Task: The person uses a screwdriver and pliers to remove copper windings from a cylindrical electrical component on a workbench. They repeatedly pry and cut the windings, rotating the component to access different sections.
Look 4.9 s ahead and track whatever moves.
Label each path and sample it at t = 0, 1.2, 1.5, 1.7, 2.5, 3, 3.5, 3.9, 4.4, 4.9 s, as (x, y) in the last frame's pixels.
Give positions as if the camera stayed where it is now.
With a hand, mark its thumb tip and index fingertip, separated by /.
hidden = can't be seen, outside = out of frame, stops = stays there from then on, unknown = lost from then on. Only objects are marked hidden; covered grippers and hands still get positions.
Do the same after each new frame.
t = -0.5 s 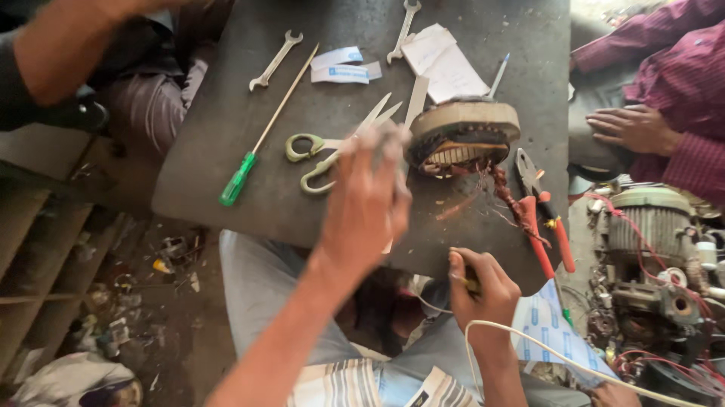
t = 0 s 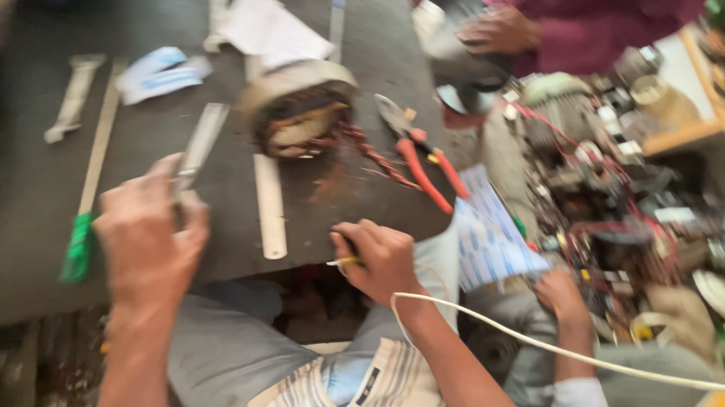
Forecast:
scissors with olive-green handles: (186, 175) (557, 277) (552, 286) (551, 285) (557, 286) (550, 275) (431, 54) (210, 33) (167, 99) (167, 99)
small yellow-handled screwdriver: (347, 261) hidden hidden hidden hidden hidden (487, 92) outside outside (336, 180)
left hand: (191, 194)/(171, 152) (301, 148)/(323, 139) (328, 134)/(337, 136) (339, 133)/(320, 125) (333, 150)/(329, 136) (340, 176)/(337, 164) (340, 169)/(336, 162) (345, 172)/(338, 169) (348, 177)/(341, 168) (313, 179)/(307, 154)
right hand: (338, 235)/(341, 232) (546, 284)/(544, 276) (545, 299)/(546, 280) (544, 296)/(543, 280) (549, 299)/(547, 281) (545, 288)/(540, 279) (453, 73)/(466, 59) (244, 29)/outside outside (328, 166)/(335, 141)

